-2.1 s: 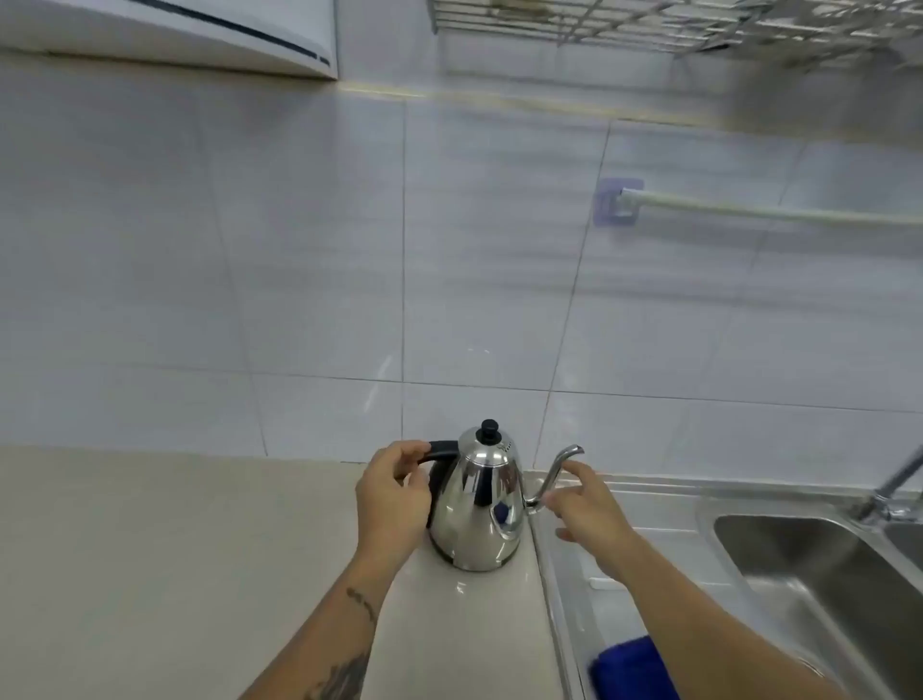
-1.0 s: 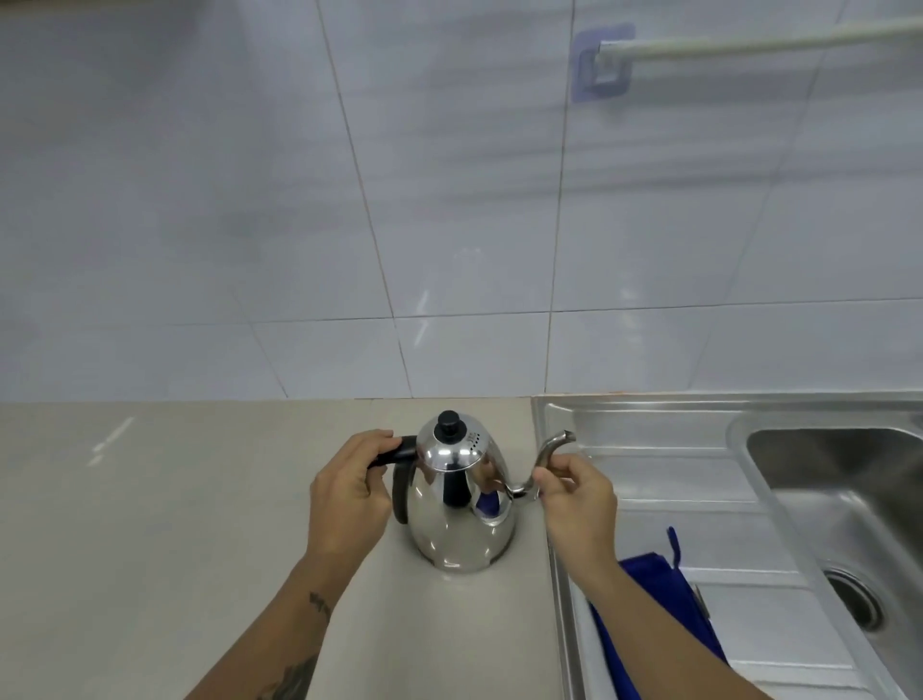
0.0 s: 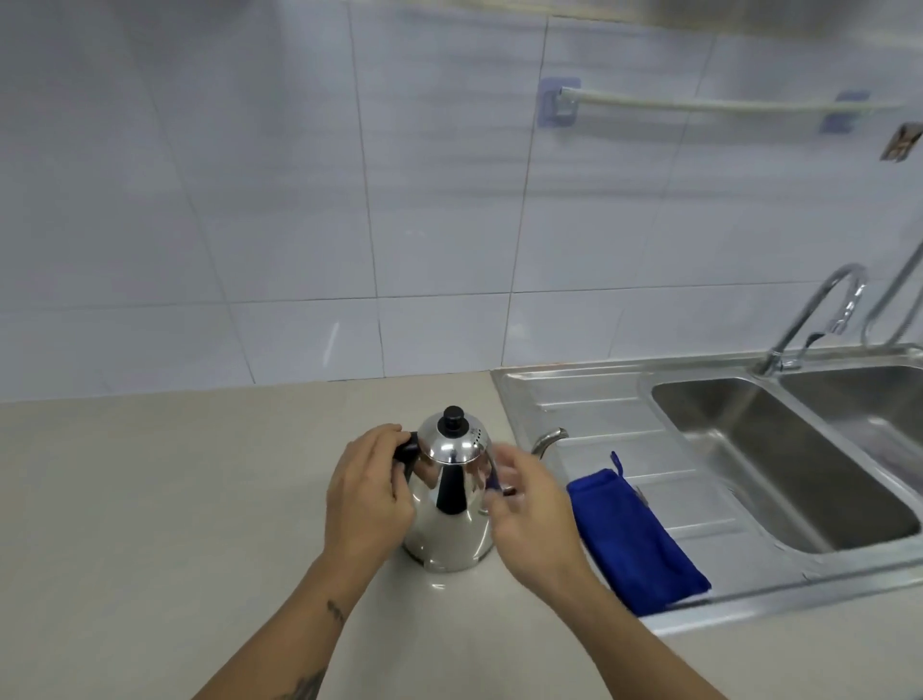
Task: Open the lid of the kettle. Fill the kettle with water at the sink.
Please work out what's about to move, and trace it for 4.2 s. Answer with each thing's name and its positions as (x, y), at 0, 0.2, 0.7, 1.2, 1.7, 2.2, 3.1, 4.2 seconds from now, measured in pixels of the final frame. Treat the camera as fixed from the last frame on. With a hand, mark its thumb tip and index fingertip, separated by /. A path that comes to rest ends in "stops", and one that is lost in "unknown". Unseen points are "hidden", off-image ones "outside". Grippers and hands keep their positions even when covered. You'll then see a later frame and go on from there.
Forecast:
steel gooseneck kettle: (450, 505) (451, 506) (458, 504) (462, 496) (460, 496) (456, 495) (520, 470) outside
steel kettle lid with black knob: (453, 432) (450, 433) (452, 430) (485, 361) (497, 615) (499, 619) (499, 619) hidden
left hand: (394, 471)/(405, 440) (402, 478)/(405, 438) (453, 506)/(408, 437) (440, 500)/(414, 428) (404, 495)/(412, 433) (392, 499)/(413, 434) (443, 424)/(484, 393) (862, 415)/(913, 395)
right hand: (490, 485)/(481, 441) (450, 434)/(442, 397) (459, 421)/(451, 427) (505, 347)/(491, 344) (504, 610)/(494, 583) (551, 491)/(552, 460) (610, 434)/(601, 420) outside

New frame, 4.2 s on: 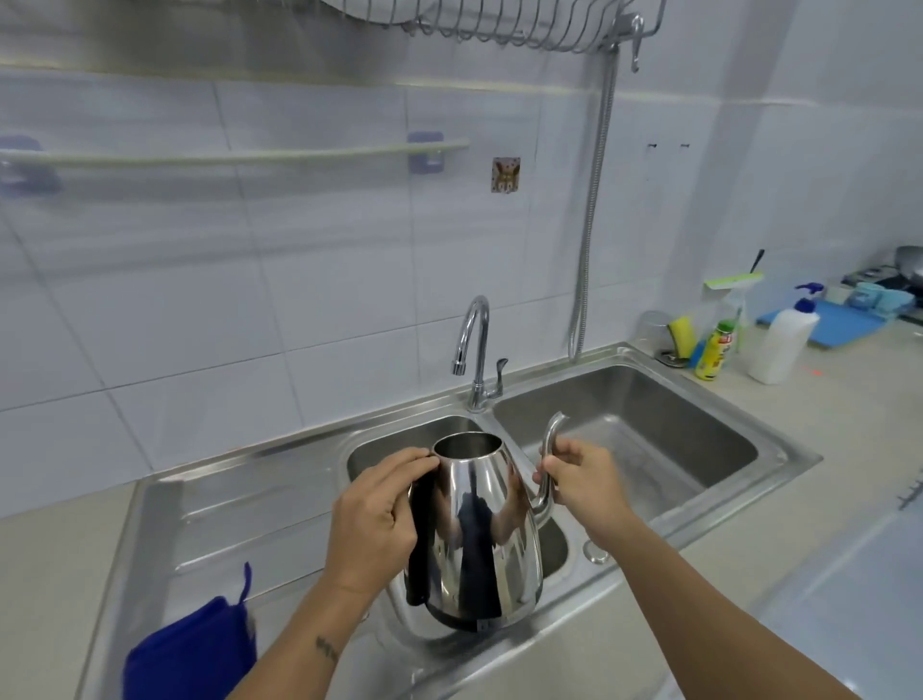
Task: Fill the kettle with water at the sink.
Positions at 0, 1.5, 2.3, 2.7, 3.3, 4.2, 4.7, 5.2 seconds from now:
steel gooseneck kettle: (476, 537) (467, 458) (443, 478) (469, 462) (472, 463) (466, 461) stops
left hand: (400, 488)/(434, 458) (405, 444)/(427, 416) (380, 458)/(408, 427) (405, 450)/(431, 417) (409, 451)/(432, 421) (409, 452)/(427, 425) (409, 452)/(429, 422) (410, 449)/(431, 419)
right hand: (547, 468)/(535, 465) (529, 401)/(504, 383) (490, 445)/(470, 443) (516, 436)/(497, 431) (545, 436)/(512, 408) (526, 422)/(501, 398) (522, 412)/(505, 407) (500, 364)/(501, 368)

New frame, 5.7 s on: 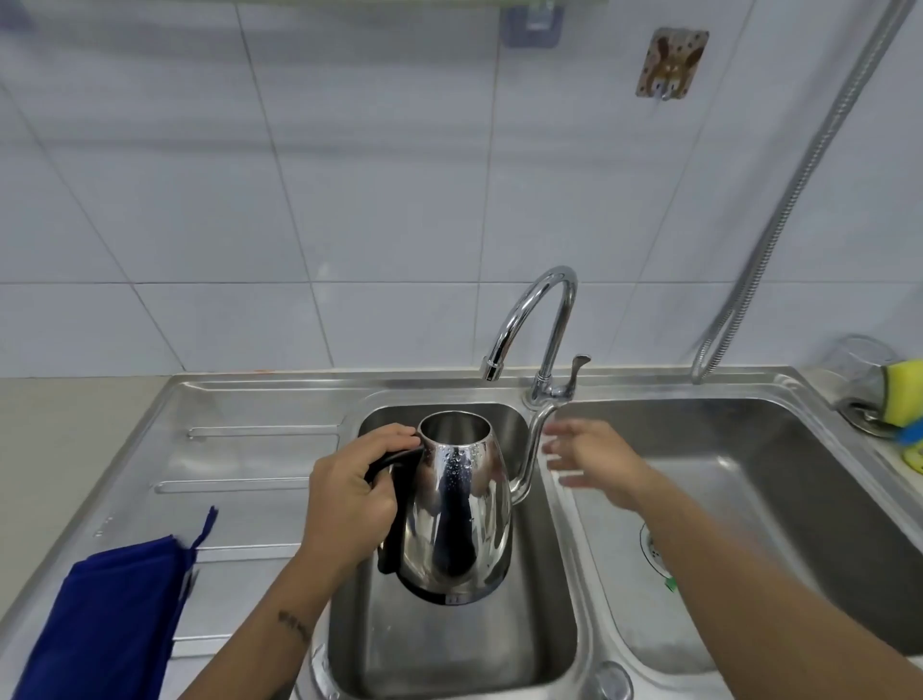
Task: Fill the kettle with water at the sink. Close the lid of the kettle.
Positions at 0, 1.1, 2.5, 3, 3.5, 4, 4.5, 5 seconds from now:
steel gooseneck kettle: (454, 511) (289, 641) outside outside outside outside outside outside
left hand: (384, 473)/(418, 443) (115, 616)/(158, 587) outside outside outside outside outside outside
right hand: (556, 450)/(543, 435) (436, 532)/(412, 526) (24, 493)/outside outside/(18, 491) outside outside outside outside

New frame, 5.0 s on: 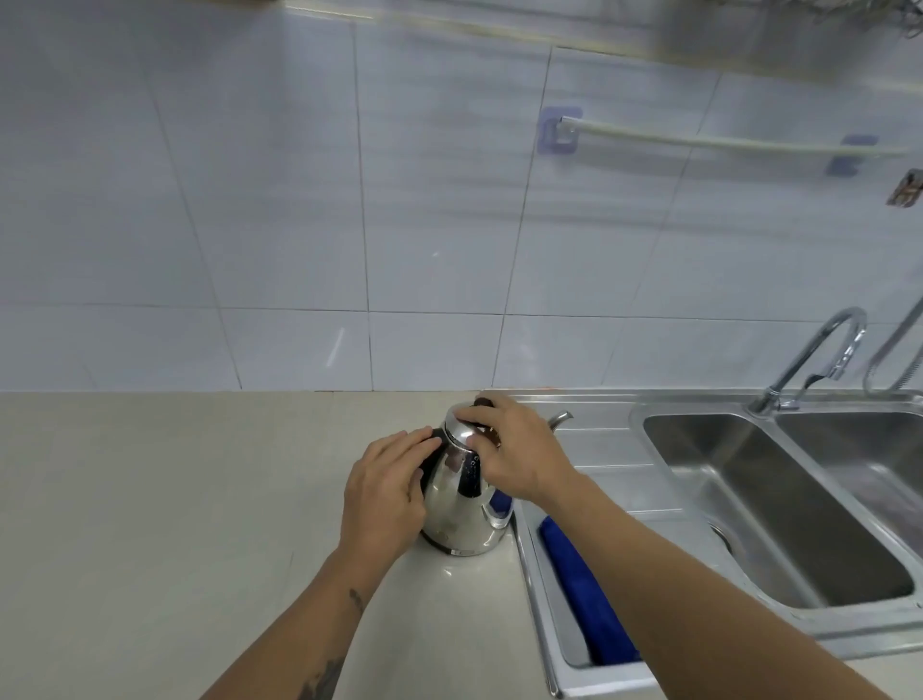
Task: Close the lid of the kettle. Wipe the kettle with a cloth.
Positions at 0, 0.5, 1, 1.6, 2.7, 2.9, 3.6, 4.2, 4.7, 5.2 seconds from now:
blue cloth: (591, 599) (591, 599) (591, 599) (594, 553) (500, 516) (491, 473) (475, 471) (497, 510) (497, 507) (482, 550)
left hand: (411, 475)/(434, 440) (407, 463)/(435, 439) (407, 480)/(436, 436) (410, 486)/(457, 426) (435, 498)/(465, 432) (433, 498)/(463, 433) (417, 506)/(446, 439) (429, 505)/(464, 440) (420, 501)/(454, 442) (427, 506)/(454, 446)
right hand: (471, 435)/(452, 416) (475, 435)/(456, 420) (507, 522)/(480, 452) (592, 602)/(587, 548) (500, 520)/(515, 457) (489, 500)/(513, 425) (458, 504)/(497, 427) (493, 519)/(520, 456) (489, 527)/(523, 449) (468, 579)/(495, 504)

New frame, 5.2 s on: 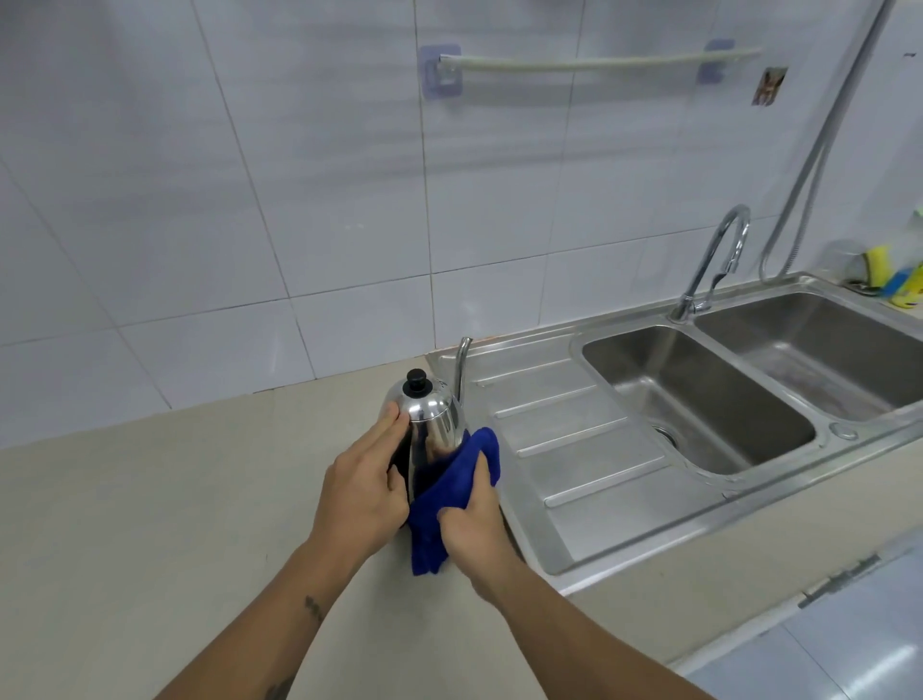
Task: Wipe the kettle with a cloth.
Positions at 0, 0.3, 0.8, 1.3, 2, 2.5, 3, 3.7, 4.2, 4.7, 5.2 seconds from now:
steel gooseneck kettle: (427, 462) (424, 473) (425, 477) (422, 472) (420, 466) (413, 470) (413, 468) (415, 467) (421, 460) (439, 450) (454, 443)
steel kettle lid with black knob: (418, 393) (418, 393) (418, 393) (418, 393) (418, 393) (411, 397) (411, 395) (412, 397) (416, 393) (427, 389) (438, 382)
blue cloth: (450, 497) (453, 431) (452, 436) (452, 433) (446, 426) (463, 469) (482, 523) (466, 520) (470, 502) (476, 442) (470, 426)
left hand: (388, 470)/(402, 407) (361, 482)/(397, 420) (399, 531)/(390, 434) (378, 514)/(389, 426) (369, 486)/(379, 406) (429, 422)/(432, 379) (420, 422)/(431, 381) (424, 422)/(434, 385) (417, 424)/(434, 382) (428, 418)/(433, 374) (444, 405)/(443, 371)
right hand: (442, 526)/(454, 452) (464, 470)/(461, 395) (467, 481)/(459, 399) (471, 472)/(458, 398) (464, 462)/(453, 383) (479, 502)/(464, 431) (508, 554)/(477, 488) (481, 519)/(464, 476) (484, 517)/(459, 476) (499, 448)/(453, 406) (492, 436)/(454, 386)

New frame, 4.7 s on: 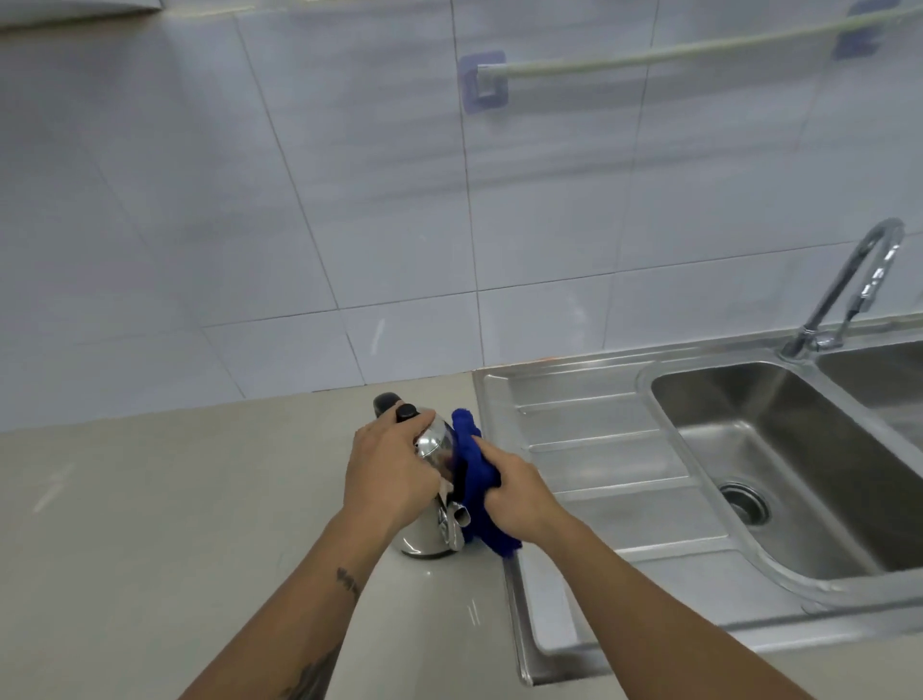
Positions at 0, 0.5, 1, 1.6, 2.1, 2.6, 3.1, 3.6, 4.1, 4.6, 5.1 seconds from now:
steel gooseneck kettle: (425, 494) (443, 488) (458, 488) (439, 482) (428, 482) (428, 483) (425, 485) (423, 486) (425, 494) (421, 496) (411, 506)
blue cloth: (479, 485) (473, 467) (488, 484) (477, 480) (459, 464) (463, 464) (470, 492) (465, 488) (458, 481) (447, 463) (453, 488)
left hand: (418, 458)/(434, 410) (439, 445)/(446, 407) (464, 445)/(450, 404) (422, 445)/(441, 407) (418, 443)/(436, 409) (412, 448)/(429, 414) (416, 445)/(426, 409) (415, 442)/(422, 409) (417, 441)/(427, 411) (404, 461)/(424, 417) (411, 458)/(424, 421)
right hand: (502, 498)/(463, 441) (495, 483)/(464, 421) (500, 482)/(478, 419) (487, 471)/(466, 419) (471, 481)/(457, 419) (475, 454)/(459, 403) (474, 518)/(472, 440) (469, 512)/(466, 437) (467, 509)/(455, 431) (461, 489)/(444, 410) (461, 510)/(458, 431)

